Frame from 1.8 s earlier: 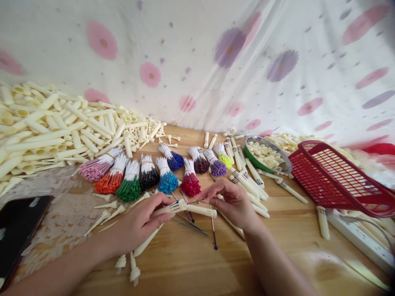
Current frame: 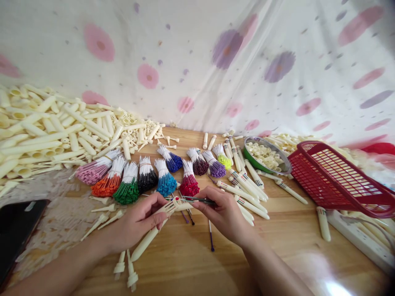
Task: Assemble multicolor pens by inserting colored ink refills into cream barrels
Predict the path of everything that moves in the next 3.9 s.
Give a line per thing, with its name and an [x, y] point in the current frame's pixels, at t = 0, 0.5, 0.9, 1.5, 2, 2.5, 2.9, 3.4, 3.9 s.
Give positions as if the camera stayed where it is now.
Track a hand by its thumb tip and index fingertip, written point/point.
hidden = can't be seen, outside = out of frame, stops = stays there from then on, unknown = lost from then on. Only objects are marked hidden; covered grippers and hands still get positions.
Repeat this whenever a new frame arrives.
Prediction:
teal tweezers: [201, 200] [197, 202] [194, 207] [196, 207] [188, 217] [202, 220] stops
dark brown ink refill: hidden hidden hidden hidden hidden hidden hidden [202, 169] [204, 179]
left hand: [169, 211]/[168, 214] [168, 212]/[168, 216] [167, 215]/[170, 214] [167, 213]/[170, 210] [165, 205]/[166, 203] stops
right hand: [193, 202]/[195, 205] [191, 204]/[192, 207] [188, 208]/[191, 216] [195, 207]/[194, 207] [187, 223]/[189, 218] [206, 163]/[200, 156] [204, 161]/[201, 162] [203, 171]/[201, 172] [206, 183]/[208, 186]

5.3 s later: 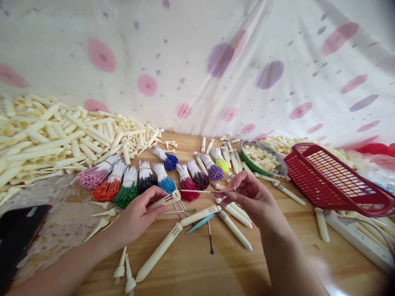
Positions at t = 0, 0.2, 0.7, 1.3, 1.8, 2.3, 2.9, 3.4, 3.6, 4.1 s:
cream pen barrel with colored refills: [160, 203] [159, 205] [160, 209] [159, 210] [158, 210] [159, 212] [163, 218] [162, 218] [162, 219] [159, 209]
dark brown ink refill: [202, 192] [199, 196] [188, 201] [178, 202] [177, 203] [177, 204] hidden hidden hidden hidden
left hand: [167, 204]/[168, 200] [165, 207]/[167, 202] [163, 211]/[169, 204] [163, 211]/[168, 204] [164, 211]/[167, 205] [165, 213]/[169, 209] [168, 219]/[173, 216] [167, 219]/[172, 215] [168, 220]/[172, 215] [164, 211]/[167, 207]
right hand: [229, 192]/[236, 187] [222, 195]/[229, 191] [202, 199]/[209, 192] [180, 202]/[179, 205] [179, 204]/[175, 207] [179, 207]/[174, 209] [180, 213]/[178, 219] [176, 214]/[178, 222] [180, 218]/[179, 223] [195, 190]/[194, 192]

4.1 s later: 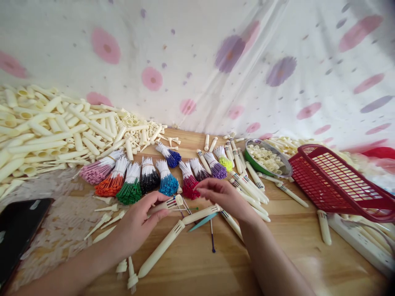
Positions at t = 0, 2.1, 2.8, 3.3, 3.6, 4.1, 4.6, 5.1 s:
cream pen barrel with colored refills: [162, 206] [165, 208] [166, 211] [167, 214] [169, 214] [168, 215] [167, 212] [165, 210]
purple ink refill: hidden hidden [205, 201] [202, 206] [196, 209] [190, 208] [182, 205] hidden
left hand: [167, 208]/[170, 204] [171, 203]/[174, 211] [169, 214]/[172, 209] [170, 218]/[175, 211] [171, 219]/[176, 211] [170, 219]/[175, 211] [166, 216]/[172, 208] [167, 213]/[170, 207]

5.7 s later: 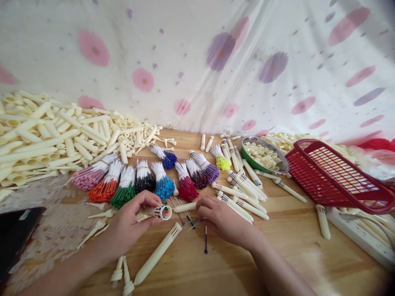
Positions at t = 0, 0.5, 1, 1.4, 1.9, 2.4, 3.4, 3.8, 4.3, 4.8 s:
teal tweezers: [197, 223] [192, 208] [188, 212] [186, 210] [188, 210] [192, 217] [211, 225] stops
left hand: [160, 214]/[155, 210] [155, 209]/[154, 206] [156, 211]/[155, 208] [159, 213]/[162, 205] [160, 215]/[171, 204] [159, 210]/[162, 201] stops
right hand: [202, 217]/[199, 221] [191, 208]/[190, 208] [184, 213]/[184, 216] [188, 209]/[187, 214] [190, 208]/[190, 210] [197, 217]/[199, 213] [223, 163]/[223, 170] [225, 160]/[225, 170] [220, 162]/[221, 165] [218, 162]/[219, 166]

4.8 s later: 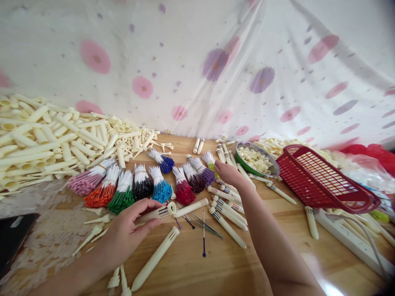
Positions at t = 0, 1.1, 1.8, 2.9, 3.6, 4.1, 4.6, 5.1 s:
cream pen barrel with colored refills: [155, 214] [155, 211] [158, 215] [161, 215] [160, 214] [164, 223] [154, 214] [152, 211]
teal tweezers: [207, 227] [207, 227] [207, 227] [207, 227] [207, 227] [207, 227] [207, 227] [198, 220]
yellow ink refill: [215, 168] [201, 204] [199, 210] [178, 209] [180, 210] [178, 215] [167, 209] [163, 206]
left hand: [158, 217]/[162, 207] [155, 213]/[163, 205] [156, 218]/[167, 208] [159, 219]/[167, 210] [157, 218]/[167, 208] [165, 226]/[176, 217] [160, 219]/[159, 209] [158, 215]/[154, 207]
right hand: [214, 166]/[214, 170] [224, 207]/[229, 215] [208, 207]/[212, 212] [179, 205]/[186, 223] [182, 205]/[186, 218] [183, 219]/[176, 220] [190, 223]/[189, 221] [202, 226]/[201, 219]

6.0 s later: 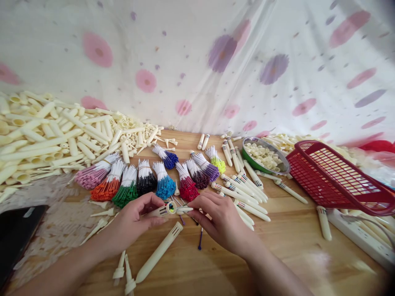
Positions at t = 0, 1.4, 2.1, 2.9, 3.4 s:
cream pen barrel with colored refills: [158, 213] [159, 214] [163, 217] [168, 226] [168, 228]
teal tweezers: [188, 210] [189, 211] [189, 217] [188, 221] [190, 226]
left hand: [165, 217]/[163, 209] [165, 218]/[173, 206] [163, 222]/[172, 212] [170, 233]/[182, 221] [169, 235]/[181, 223]
right hand: [190, 209]/[190, 212] [193, 211]/[191, 212] [192, 218]/[190, 219] [193, 222]/[192, 223] [197, 226]/[194, 231]

